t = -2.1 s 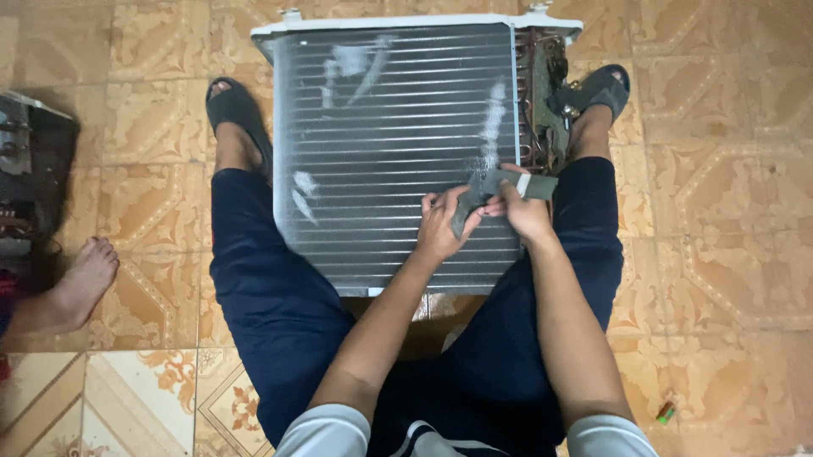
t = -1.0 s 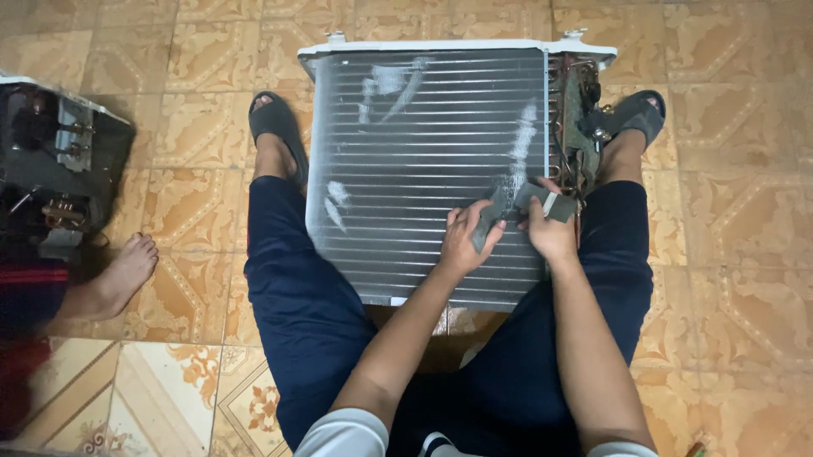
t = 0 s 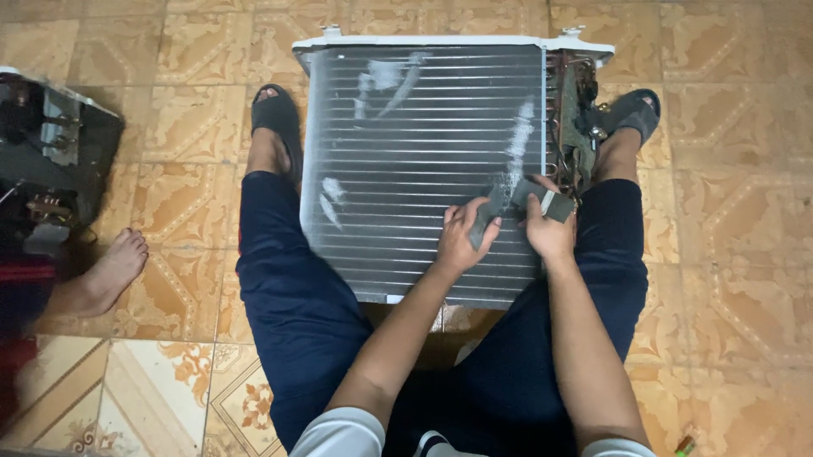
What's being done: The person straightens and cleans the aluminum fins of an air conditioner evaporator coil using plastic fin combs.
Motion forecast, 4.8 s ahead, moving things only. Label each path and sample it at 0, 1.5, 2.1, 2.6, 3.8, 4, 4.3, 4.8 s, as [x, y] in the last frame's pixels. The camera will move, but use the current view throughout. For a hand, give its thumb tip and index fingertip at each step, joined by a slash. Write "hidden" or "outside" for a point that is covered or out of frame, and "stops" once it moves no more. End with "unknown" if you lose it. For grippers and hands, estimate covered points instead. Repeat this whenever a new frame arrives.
plain grey flat fin comb: [486, 216] [486, 217] [486, 214] [488, 216] [484, 204] [486, 203] [485, 199] [491, 196]
grey fin comb with white band: [542, 201] [537, 199] [536, 200] [536, 202] [538, 201] [546, 202] [572, 240] [536, 280]
left hand: [499, 222]/[488, 200] [498, 217]/[489, 198] [497, 217]/[489, 198] [497, 217]/[490, 197] [492, 207]/[484, 189] [495, 205]/[487, 187] [494, 201]/[486, 186] [499, 203]/[492, 180]
right hand: [534, 198]/[534, 180] [523, 196]/[523, 175] [521, 199]/[521, 177] [519, 198]/[523, 175] [525, 202]/[531, 182] [532, 206]/[538, 181] [554, 239]/[553, 212] [525, 283]/[519, 252]

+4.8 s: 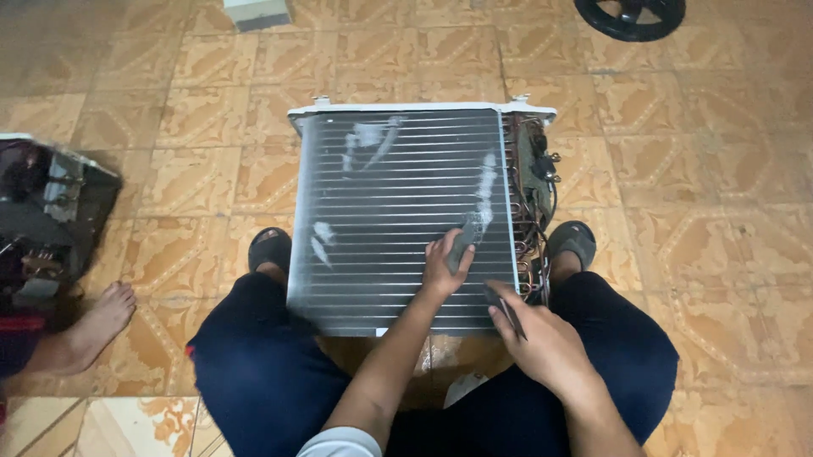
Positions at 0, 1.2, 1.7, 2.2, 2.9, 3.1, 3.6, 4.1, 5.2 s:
plain grey flat fin comb: [462, 245] [440, 255] [420, 245] [413, 235] [416, 242] [416, 242] [417, 248] [416, 247] [410, 246]
grey fin comb with white band: [506, 311] [465, 243] hidden hidden hidden hidden [415, 269] [412, 269] [408, 268]
left hand: [470, 251]/[462, 232] [423, 260]/[455, 229] [410, 226]/[420, 220] [398, 226]/[412, 218] [396, 243]/[417, 227] [394, 245]/[418, 228] [397, 250]/[416, 233] [396, 249]/[415, 234] [390, 253]/[409, 230]
right hand: [496, 313]/[489, 287] [464, 261]/[464, 253] [462, 282]/[487, 276] [436, 331]/[443, 333] [438, 335]/[440, 338] [438, 335]/[440, 338] [422, 325]/[421, 323] [419, 318]/[392, 314] [415, 325]/[398, 306]

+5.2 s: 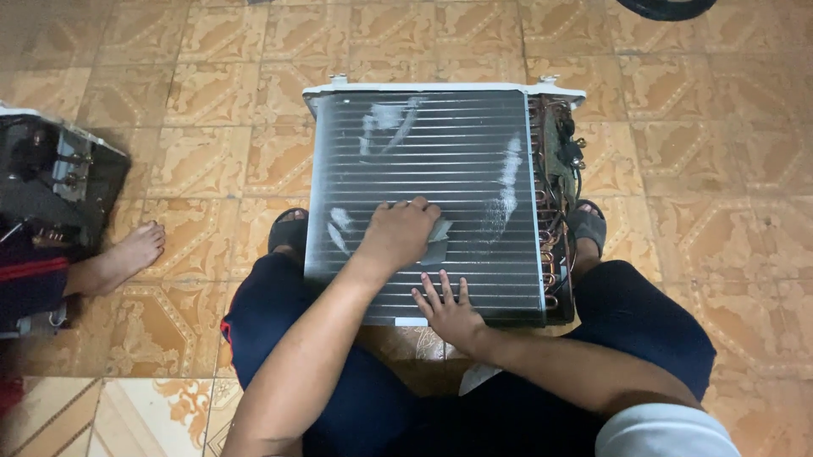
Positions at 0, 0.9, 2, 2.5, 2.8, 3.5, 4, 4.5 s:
plain grey flat fin comb: [434, 228] [435, 225] [446, 204] [445, 221] [446, 219] [441, 253] [454, 192] [454, 171]
grey fin comb with white band: [432, 250] [437, 246] [512, 217] [507, 203] [516, 208] [522, 215] [514, 158] [505, 169]
left hand: [414, 235]/[433, 212] [416, 232]/[438, 210] [432, 164]/[463, 170] [447, 223]/[443, 213] [446, 229]/[445, 223] [432, 233]/[430, 237] [426, 198]/[430, 193] [440, 192]/[428, 158]
right hand: [431, 309]/[414, 290] [444, 343]/[453, 338] [515, 213]/[526, 221] [521, 203]/[517, 192] [538, 213]/[535, 200] [534, 227]/[545, 222] [522, 180]/[532, 153] [516, 179]/[514, 187]

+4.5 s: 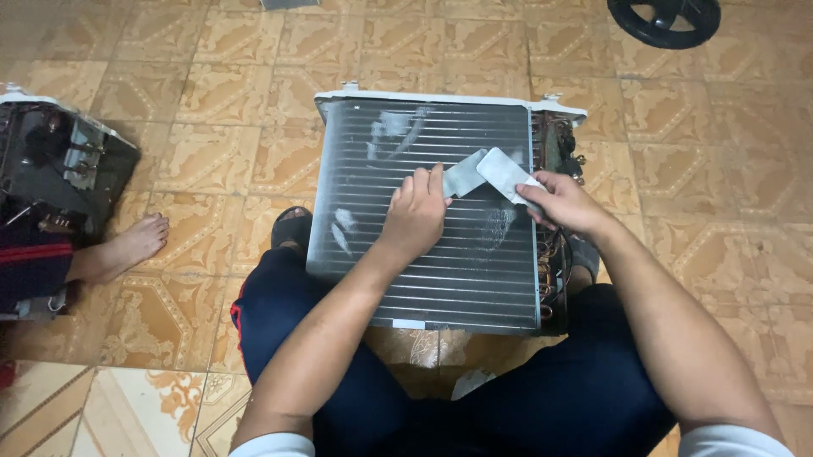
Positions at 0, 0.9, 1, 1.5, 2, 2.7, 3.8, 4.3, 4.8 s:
plain grey flat fin comb: [462, 176] [465, 179] [465, 179] [465, 180] [468, 191] [477, 229] [475, 227] [476, 226] [473, 233]
grey fin comb with white band: [512, 178] [520, 187] [511, 187] [515, 184] [510, 193] [520, 225] [509, 223] [511, 210] [514, 222]
left hand: [448, 196]/[438, 162] [464, 210]/[452, 190] [462, 208]/[451, 188] [456, 204]/[459, 196] [456, 209]/[459, 201] [466, 252]/[465, 238] [466, 247]/[461, 231] [467, 245]/[461, 229] [461, 250]/[462, 237]
right hand: [523, 188]/[520, 196] [528, 193]/[529, 205] [519, 205]/[527, 211] [525, 194]/[529, 205] [521, 198]/[525, 207] [528, 223]/[533, 224] [520, 220]/[522, 218] [518, 214]/[523, 206] [522, 221]/[537, 230]

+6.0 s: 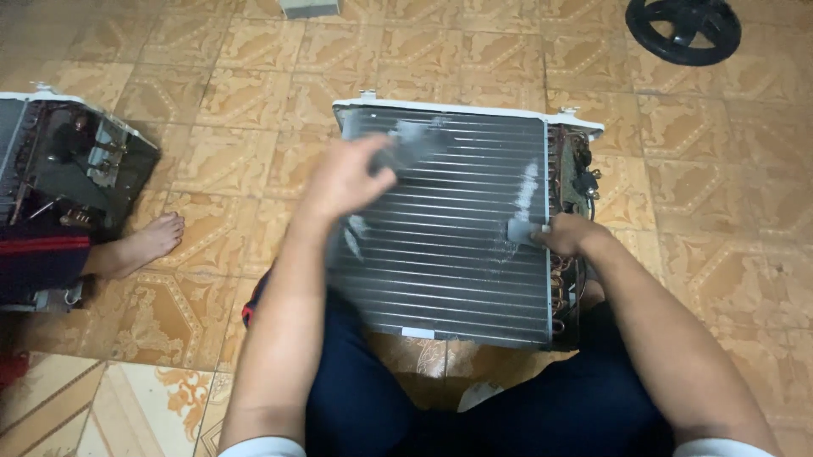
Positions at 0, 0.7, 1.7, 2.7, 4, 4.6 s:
plain grey flat fin comb: [409, 150] [452, 193] [452, 239] [447, 233] [438, 182] [176, 106]
grey fin comb with white band: [528, 232] [777, 197] [505, 208] [500, 221] [552, 170] [610, 144]
left hand: [383, 174]/[391, 144] [416, 207]/[432, 187] [436, 255]/[434, 237] [423, 244]/[422, 251] [423, 215]/[419, 176] [210, 136]/[212, 62]
right hand: [535, 237]/[557, 252] [787, 181]/[746, 182] [529, 229]/[522, 214] [533, 242]/[521, 224] [565, 204]/[578, 180] [602, 173]/[609, 173]

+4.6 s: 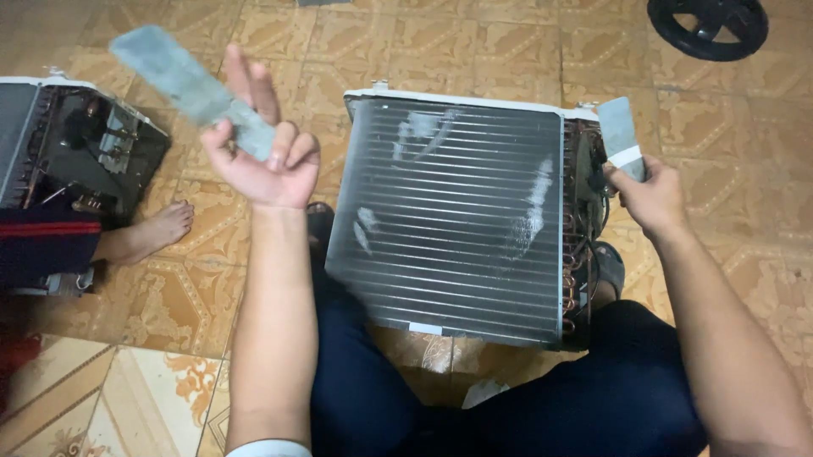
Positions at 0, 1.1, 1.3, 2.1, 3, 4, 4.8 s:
plain grey flat fin comb: [193, 93] [504, 230] stops
grey fin comb with white band: [622, 142] [544, 226] [543, 227] [539, 229] stops
left hand: [225, 124]/[229, 50] [484, 246]/[483, 234] [478, 249]/[480, 242] [495, 243]/[494, 259] [493, 245]/[488, 237] stops
right hand: [613, 172]/[621, 172] [557, 233]/[566, 235] [557, 233]/[566, 236] [551, 233]/[558, 233] [552, 235]/[558, 230] [550, 236]/[555, 237] [552, 237]/[557, 237]

